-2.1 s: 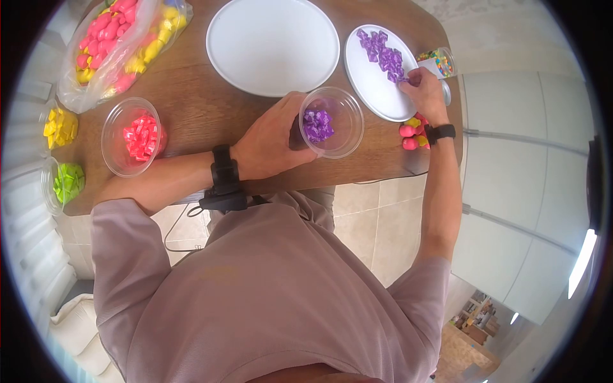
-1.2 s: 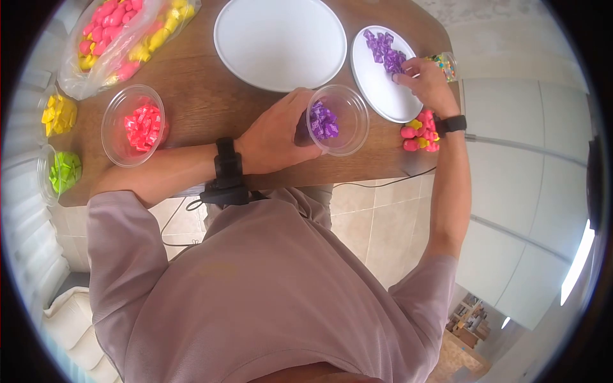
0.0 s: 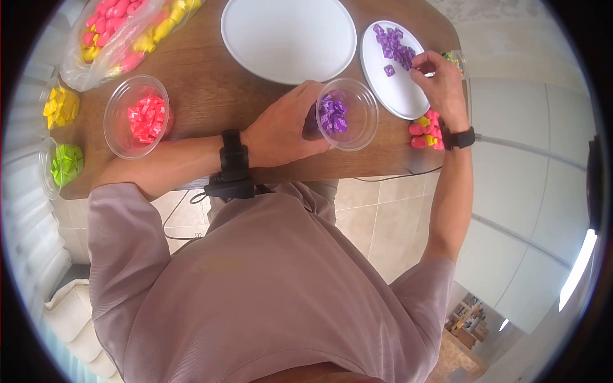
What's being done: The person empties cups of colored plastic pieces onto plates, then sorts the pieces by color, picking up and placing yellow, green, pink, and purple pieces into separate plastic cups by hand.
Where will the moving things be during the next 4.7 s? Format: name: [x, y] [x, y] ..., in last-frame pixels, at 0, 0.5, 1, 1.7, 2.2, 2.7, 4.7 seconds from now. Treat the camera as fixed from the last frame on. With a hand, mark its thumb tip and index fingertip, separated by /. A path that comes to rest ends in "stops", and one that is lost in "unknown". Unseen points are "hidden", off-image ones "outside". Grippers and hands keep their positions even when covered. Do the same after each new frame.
purple plastic piece: [389, 70] [389, 70] [402, 76] hidden hidden hidden hidden
right hand: [413, 71]/[416, 63] [391, 76]/[393, 63] [404, 82]/[407, 66] [414, 60]/[417, 51] [378, 46]/[386, 35] [392, 49]/[393, 40] unknown

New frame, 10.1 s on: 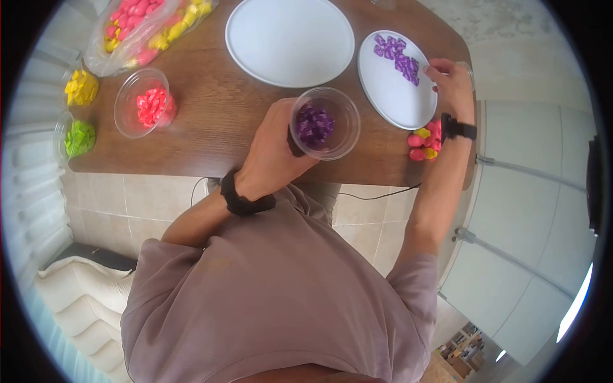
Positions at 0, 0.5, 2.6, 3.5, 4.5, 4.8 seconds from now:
right hand: [423, 68]/[427, 64] [405, 67]/[406, 53] [407, 68]/[407, 53] [406, 70]/[407, 61] [367, 117]/[365, 93] [428, 98]/[429, 87]

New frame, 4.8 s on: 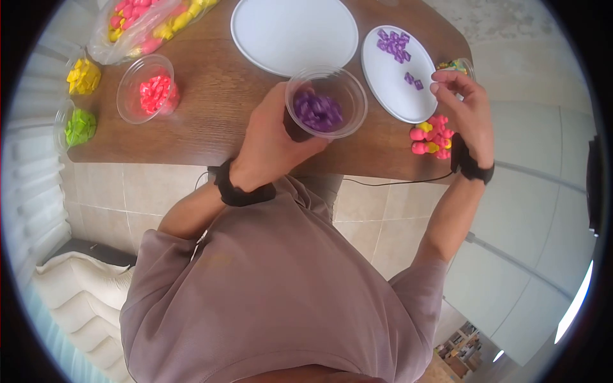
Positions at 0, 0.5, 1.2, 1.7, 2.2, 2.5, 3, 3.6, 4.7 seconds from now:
clear plastic cup of purple pieces: [324, 104] [323, 115] [325, 116] stops
purple plastic piece: [419, 84] [418, 80] [401, 78] hidden hidden hidden hidden hidden hidden
purple plastic piece: [409, 78] [409, 78] [409, 78] [409, 78] [409, 78] [381, 80] hidden hidden hidden
left hand: [325, 146]/[317, 92] [321, 141]/[312, 94] [320, 143]/[312, 92] [323, 143]/[313, 91] [324, 142]/[315, 93] [323, 143]/[315, 94] [291, 168]/[276, 111] outside [271, 378]/[283, 371]
right hand: [431, 91]/[432, 80] [410, 84]/[409, 69] [401, 86]/[402, 78] [398, 80]/[400, 66] [396, 84]/[401, 82] [381, 84]/[385, 69] [361, 112]/[362, 91] [370, 146]/[372, 143] [398, 56]/[398, 35]

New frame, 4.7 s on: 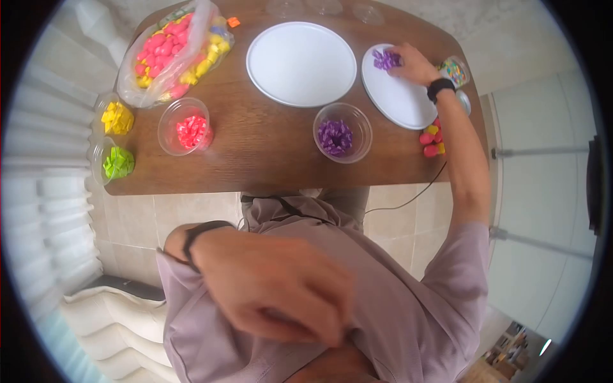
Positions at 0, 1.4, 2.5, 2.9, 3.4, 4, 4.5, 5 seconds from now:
left hand: [310, 351]/[322, 346] outside [296, 294]/[321, 286] [301, 162]/[292, 124] [325, 172]/[311, 114] [322, 170]/[315, 121] [321, 168]/[317, 128] [321, 168]/[316, 128]
right hand: [392, 72]/[389, 52] [398, 78]/[396, 65] [408, 73]/[399, 62] [387, 75]/[377, 64] [378, 73]/[374, 53] [376, 74]/[378, 61] [377, 78]/[381, 70] [384, 72]/[382, 67]

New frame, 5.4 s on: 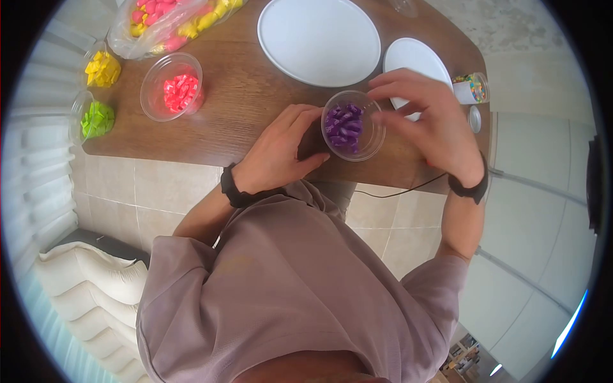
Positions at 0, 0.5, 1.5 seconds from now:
right hand: [384, 110]/[381, 94] [420, 96]/[422, 74] [411, 92]/[415, 90]

